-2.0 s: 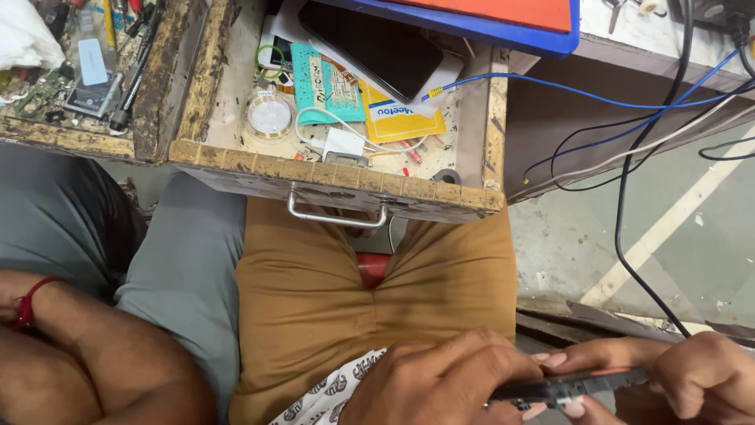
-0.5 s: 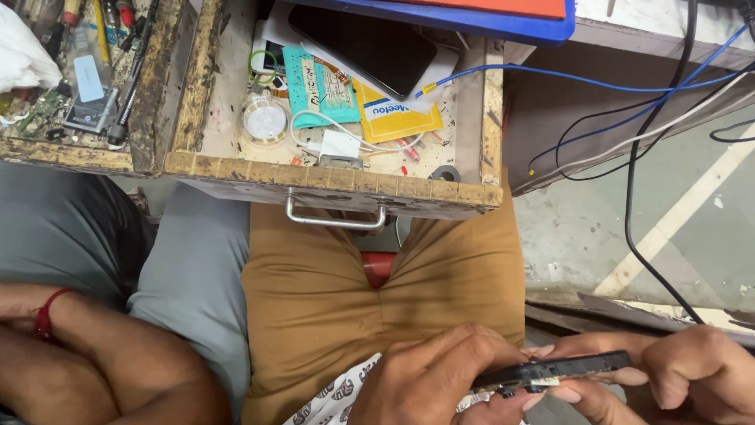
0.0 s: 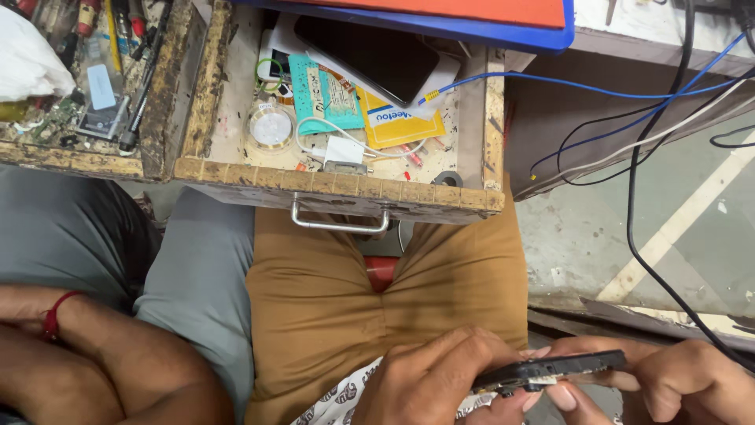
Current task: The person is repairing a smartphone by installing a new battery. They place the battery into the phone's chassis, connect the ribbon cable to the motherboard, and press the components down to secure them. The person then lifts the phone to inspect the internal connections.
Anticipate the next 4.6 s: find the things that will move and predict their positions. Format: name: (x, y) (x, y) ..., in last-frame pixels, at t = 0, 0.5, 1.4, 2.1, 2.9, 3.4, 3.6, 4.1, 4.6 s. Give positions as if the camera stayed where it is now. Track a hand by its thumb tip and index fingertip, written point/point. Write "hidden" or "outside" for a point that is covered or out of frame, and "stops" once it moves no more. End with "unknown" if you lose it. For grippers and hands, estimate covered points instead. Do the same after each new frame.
opened smartphone with exposed battery: (547, 377) (535, 372) (520, 371) (513, 366) (465, 339) (470, 340) stops
left hand: (523, 398)/(509, 359) (518, 389)/(503, 353) (521, 384)/(496, 343) (512, 378)/(493, 347) (479, 318)/(477, 261) (453, 323)/(471, 260) (456, 326)/(478, 264) (455, 323)/(478, 270) (457, 323)/(479, 261)
right hand: (570, 367)/(646, 382) (570, 370)/(646, 389) (555, 384)/(545, 366) (584, 409)/(550, 373) (501, 391)/(500, 317) (511, 387)/(497, 317) (513, 387)/(500, 317) (507, 381)/(494, 316) (511, 379)/(509, 300)

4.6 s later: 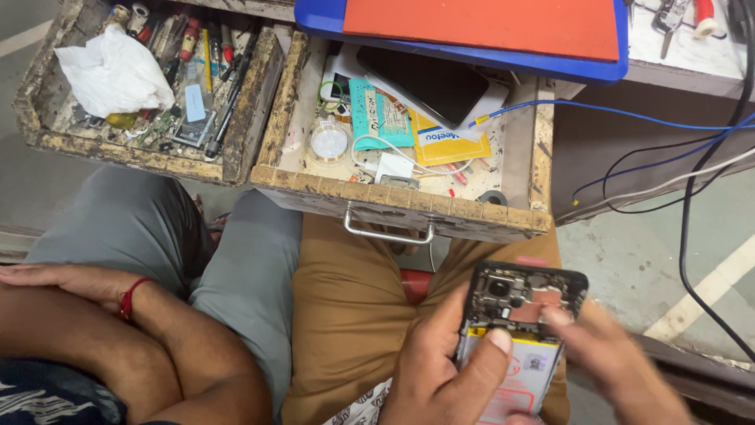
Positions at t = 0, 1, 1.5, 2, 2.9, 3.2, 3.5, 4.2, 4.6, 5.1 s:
opened smartphone with exposed battery: (516, 352) (527, 363) (526, 363) (521, 359) stops
left hand: (501, 333)/(524, 277) (522, 342)/(532, 307) (519, 341)/(528, 320) (517, 343)/(532, 304) (515, 340)/(529, 314) (513, 339)/(528, 312) (516, 339)/(531, 308) (515, 339)/(532, 306) (518, 340)/(531, 309) (519, 339)/(527, 318)
right hand: (550, 398)/(551, 318) (543, 341)/(534, 273) (540, 345)/(530, 277) (536, 339)/(526, 275) stops

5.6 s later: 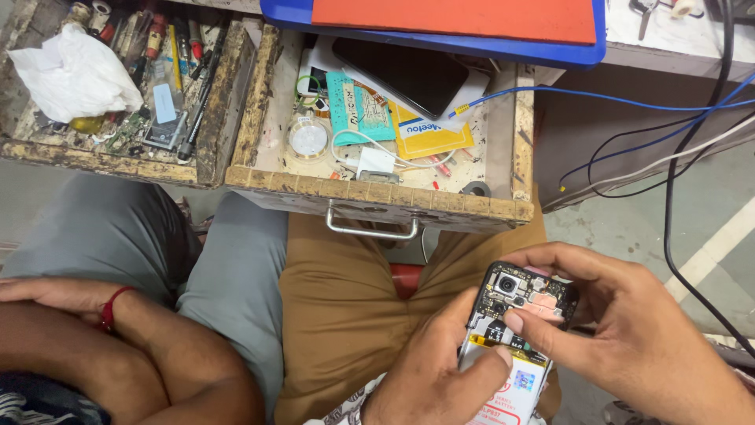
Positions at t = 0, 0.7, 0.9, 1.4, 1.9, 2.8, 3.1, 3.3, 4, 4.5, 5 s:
opened smartphone with exposed battery: (507, 358) (538, 367) (542, 368) (536, 362) (527, 345) (525, 362) (515, 350) (510, 345) (506, 345) (518, 347) (525, 341)
left hand: (502, 355)/(524, 310) (539, 367)/(536, 323) (546, 363)/(545, 328) (544, 345)/(528, 305) (529, 328)/(512, 274) (528, 356)/(498, 302) (526, 352)/(487, 296) (511, 348)/(472, 295) (522, 343)/(482, 296) (511, 345)/(470, 306) (504, 349)/(476, 315)
right hand: (516, 327)/(510, 267) (543, 347)/(539, 295) (547, 345)/(539, 290) (542, 333)/(531, 279) (574, 325)/(564, 233) (572, 356)/(631, 328) (550, 369)/(590, 333) (588, 385)/(583, 333) (572, 370)/(568, 329) (564, 343)/(590, 325) (567, 344)/(607, 310)

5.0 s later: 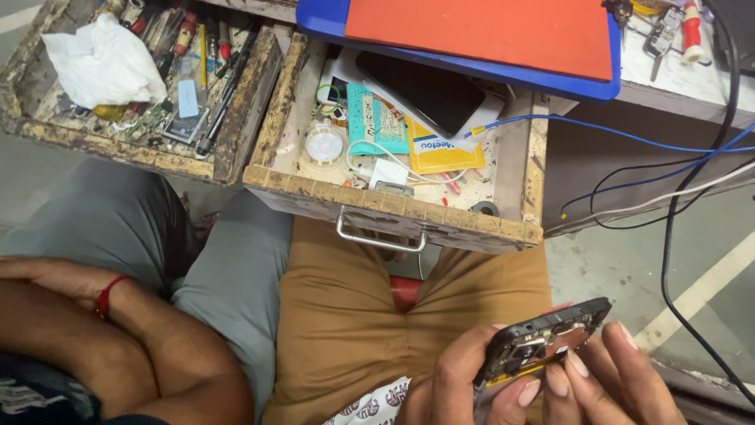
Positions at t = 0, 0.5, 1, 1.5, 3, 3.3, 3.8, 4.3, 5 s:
opened smartphone with exposed battery: (531, 367) (568, 362) (586, 401) (619, 423) (555, 384) (537, 380) (526, 380) (524, 371) (522, 370)
left hand: (514, 373)/(487, 337) (526, 388)/(506, 352) (543, 400)/(532, 382) (540, 411)/(532, 386) (522, 391)/(506, 358) (521, 393)/(492, 333) (518, 392)/(493, 324) (523, 381)/(501, 319) (524, 371)/(500, 304)
right hand: (569, 374)/(611, 342) (624, 365)/(623, 333) (641, 405)/(636, 379) (650, 421)/(627, 407) (577, 388)/(637, 374) (576, 385)/(634, 377) (573, 376)/(625, 363) (564, 370)/(608, 347) (566, 368)/(609, 339)

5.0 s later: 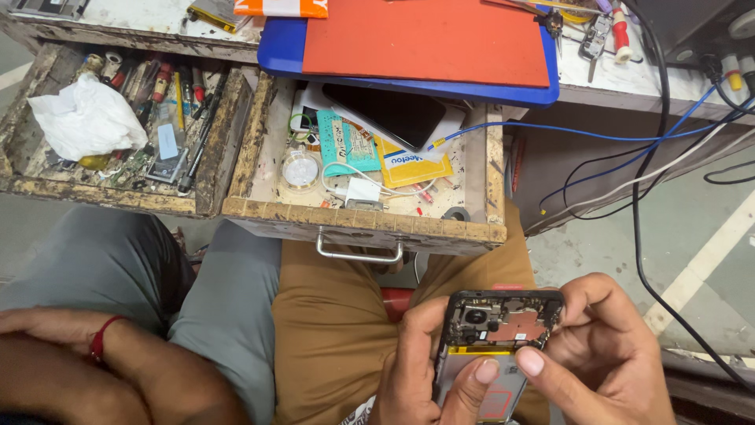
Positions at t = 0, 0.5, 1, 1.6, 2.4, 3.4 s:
opened smartphone with exposed battery: (491, 358) (491, 351) (469, 321) (453, 263) (424, 129) (420, 99)
left hand: (489, 357)/(465, 299) (487, 355)/(463, 300) (466, 319)/(450, 267) (451, 261)/(435, 228) (401, 79)/(370, 67) (401, 60)/(367, 53)
right hand: (533, 351)/(567, 319) (528, 341)/(563, 311) (504, 299)/(526, 246) (459, 227)/(483, 187) (474, 185)/(481, 145) (476, 162)/(477, 119)

